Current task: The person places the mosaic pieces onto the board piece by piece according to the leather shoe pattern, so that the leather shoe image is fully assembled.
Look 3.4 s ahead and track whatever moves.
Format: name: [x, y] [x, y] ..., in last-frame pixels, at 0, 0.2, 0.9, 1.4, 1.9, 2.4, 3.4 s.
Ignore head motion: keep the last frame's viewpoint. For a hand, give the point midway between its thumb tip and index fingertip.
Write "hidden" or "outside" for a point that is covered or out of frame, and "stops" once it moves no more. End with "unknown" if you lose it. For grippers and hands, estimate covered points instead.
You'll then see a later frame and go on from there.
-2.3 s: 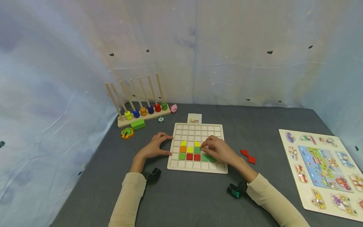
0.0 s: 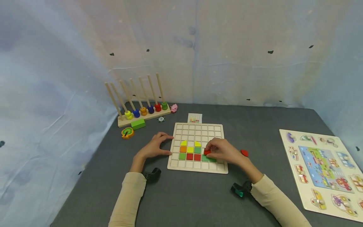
red quarter-circle tile: [244, 153] [244, 153] [244, 153] [244, 152] [244, 152] [243, 150] [213, 151]
right hand: [205, 155] [203, 155] [203, 153] [227, 145] [240, 151] [239, 153] [211, 150]

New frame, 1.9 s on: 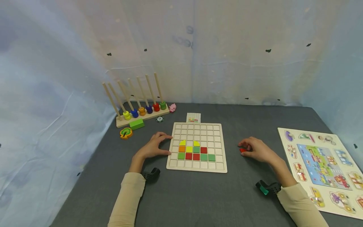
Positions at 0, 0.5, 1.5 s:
red quarter-circle tile: [243, 151] [242, 149] [212, 150]
right hand: [239, 150] [237, 152] [209, 149]

